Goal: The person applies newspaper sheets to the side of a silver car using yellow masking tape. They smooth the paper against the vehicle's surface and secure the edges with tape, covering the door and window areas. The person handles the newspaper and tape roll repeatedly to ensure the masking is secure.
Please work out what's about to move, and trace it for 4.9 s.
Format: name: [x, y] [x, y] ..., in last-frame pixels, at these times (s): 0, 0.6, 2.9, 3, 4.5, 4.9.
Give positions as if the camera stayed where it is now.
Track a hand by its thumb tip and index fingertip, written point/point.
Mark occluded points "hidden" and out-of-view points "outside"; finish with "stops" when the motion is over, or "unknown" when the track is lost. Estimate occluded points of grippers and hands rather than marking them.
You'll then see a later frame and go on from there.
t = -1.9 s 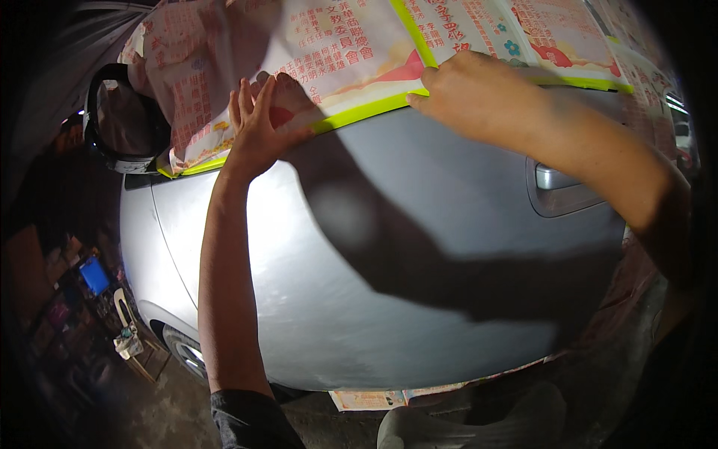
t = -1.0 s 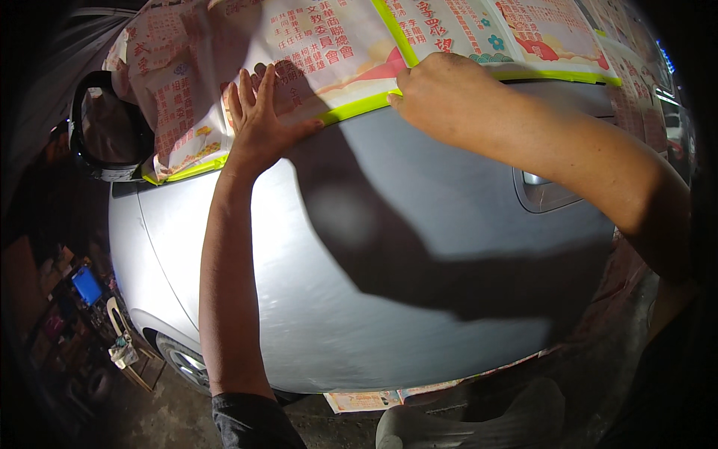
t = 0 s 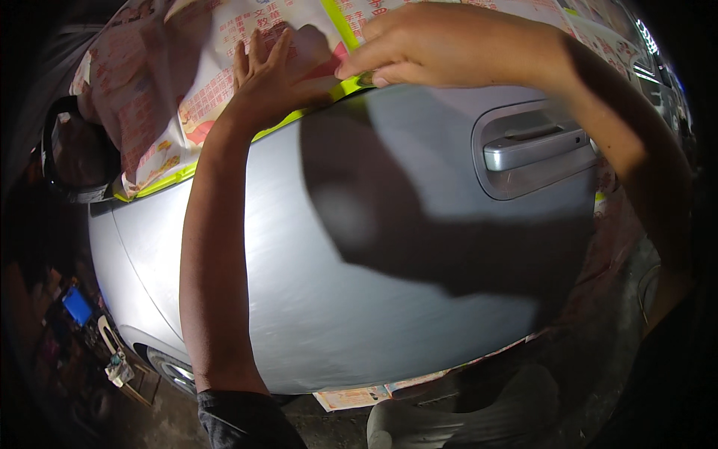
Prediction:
left hand: [325, 104]/[291, 32] [324, 103]/[282, 36] [393, 77]/[352, 11] [394, 77]/[353, 11] unknown
right hand: [387, 77]/[366, 73] [456, 71]/[430, 69] [533, 63]/[502, 57] stops

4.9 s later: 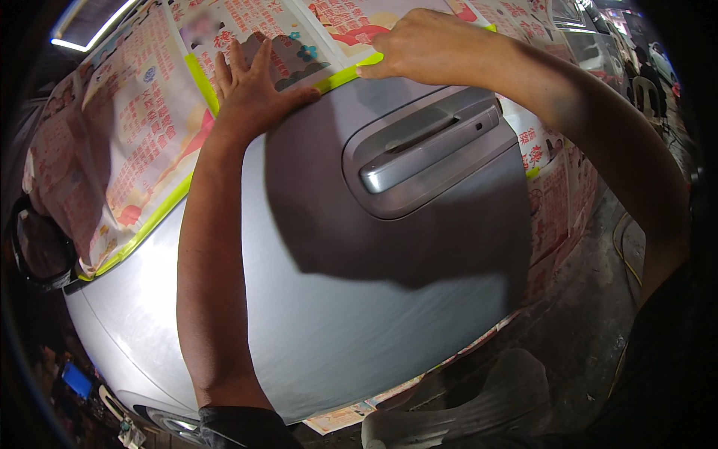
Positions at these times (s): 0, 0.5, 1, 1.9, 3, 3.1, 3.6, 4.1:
left hand: [313, 96]/[266, 40] [353, 75]/[309, 17] [349, 76]/[306, 20] [372, 65]/[329, 10] [392, 57]/outside [398, 55]/outside [394, 54]/outside [381, 56]/outside
right hand: [398, 63]/[365, 69] [393, 58]/[375, 57] [445, 53]/[433, 48] [434, 53]/[441, 49] [427, 43]/[414, 36] [449, 43]/[439, 38] [474, 42]/[465, 45] [468, 45]/[454, 46]

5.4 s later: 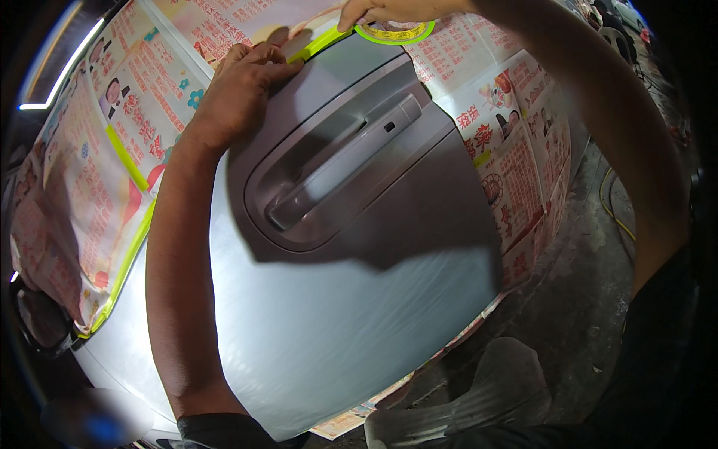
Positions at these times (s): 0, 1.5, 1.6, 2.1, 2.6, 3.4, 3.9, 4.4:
left hand: [266, 81]/[297, 64] [298, 70]/[314, 52] [299, 69]/[313, 52] [325, 40]/[309, 23] [338, 33]/outside unknown
right hand: [367, 18]/[349, 25] [366, 31]/[380, 12] [365, 30]/[381, 13] [373, 26]/[379, 22] [381, 1]/[384, 0] [379, 2]/outside outside [385, 11]/[388, 8]

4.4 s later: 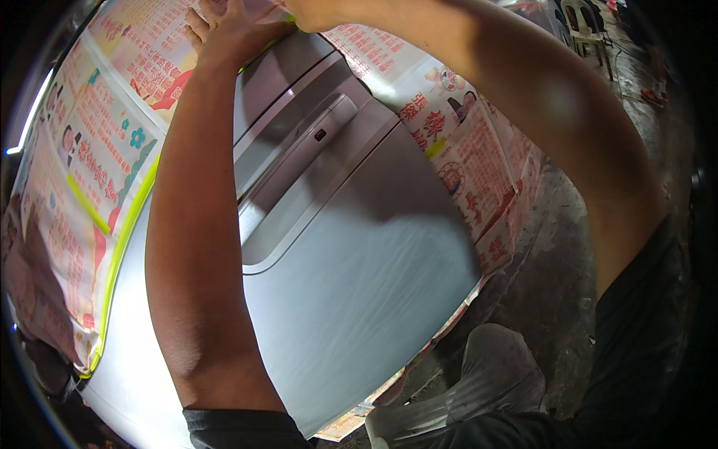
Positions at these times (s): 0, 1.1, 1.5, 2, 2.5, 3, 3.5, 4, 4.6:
yellow masking tape roll: hidden [467, 333] [468, 332] [465, 329] [465, 331] [465, 334] [457, 355] [499, 371] [507, 358]
left hand: [291, 23]/outside [303, 48]/[308, 39] [325, 59]/[282, 33] [214, 180]/[178, 140] [135, 328]/[110, 292] [112, 366]/[98, 345] [305, 418]/[301, 403] outside [247, 338]/[278, 256]
right hand: [304, 19]/[309, 15] [459, 351]/[463, 342] [462, 350]/[465, 339] [463, 347]/[463, 334] [464, 347]/[463, 335] [464, 351]/[463, 339] [462, 366]/[466, 351] [495, 381]/[506, 364] [488, 376]/[506, 356]

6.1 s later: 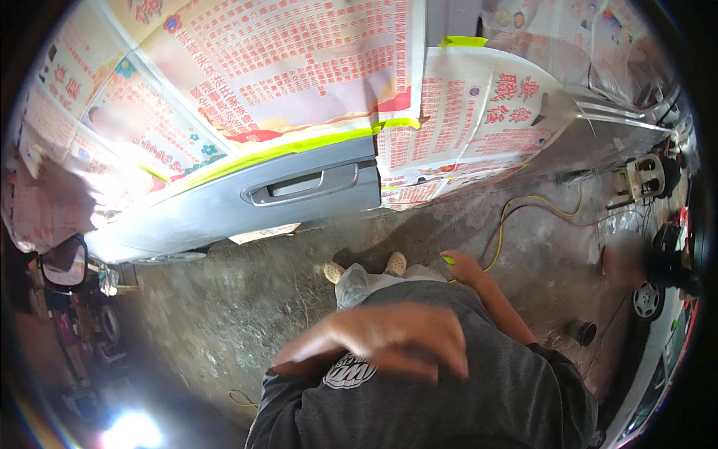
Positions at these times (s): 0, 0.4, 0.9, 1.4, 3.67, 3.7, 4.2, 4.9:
yellow masking tape roll: [449, 260] hidden hidden hidden [521, 391] [519, 393] [504, 401] [563, 394]
large red-printed newspaper sheet: hidden hidden [539, 393] [539, 393] [539, 393] [538, 398] [524, 392] [568, 394]
left hand: [434, 380]/[464, 372] outside [458, 397]/[441, 422] [330, 424]/outside [610, 336]/[608, 335] [609, 339]/[607, 338] [601, 355]/[598, 352] [598, 358]/[596, 356]
right hand: [446, 266]/[445, 256] [458, 303]/[458, 302] [418, 330]/[418, 326] [378, 352]/[381, 351] [525, 398]/[522, 399] [523, 401]/[521, 400] [509, 407]/[501, 408] [574, 382]/[571, 382]

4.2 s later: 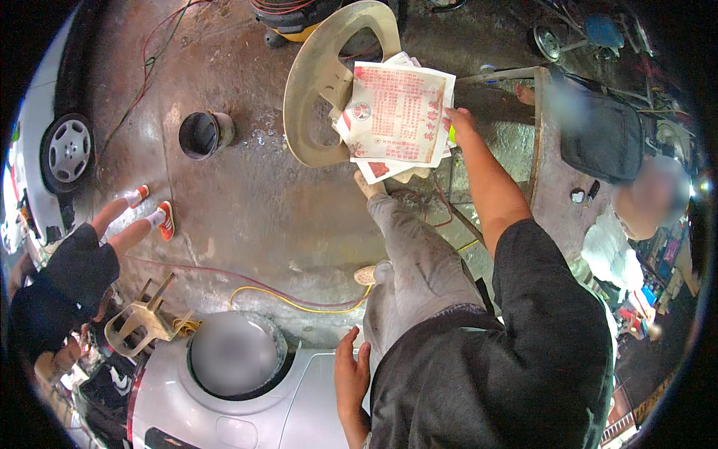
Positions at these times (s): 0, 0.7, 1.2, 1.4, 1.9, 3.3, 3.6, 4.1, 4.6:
yellow masking tape roll: [452, 134] [405, 195] [329, 375] [315, 404] [313, 422] [633, 172] hidden hidden hidden
large red-printed newspaper sheet: [401, 113] [365, 155] [280, 333] [273, 361] [274, 387] [393, 267] [546, 213] [636, 93] [518, 205]
folded newspaper with portrait photos: hidden hidden hidden hidden hidden [278, 292] [384, 207] [409, 113] [399, 115]
left hand: [365, 346]/[355, 330] [361, 330]/[340, 307] [300, 377]/[286, 354] [288, 402]/[283, 373] [307, 416]/[309, 401] [206, 322]/[203, 303] [300, 222]/[304, 209] [365, 143]/[363, 135] [357, 144]/[359, 141]
right hand: [443, 108]/[452, 107] [370, 218]/[370, 208] [324, 392]/[318, 384] [315, 418]/[301, 405] [318, 431]/[295, 418] [611, 179]/[597, 148] [687, 182]/[683, 161] unknown

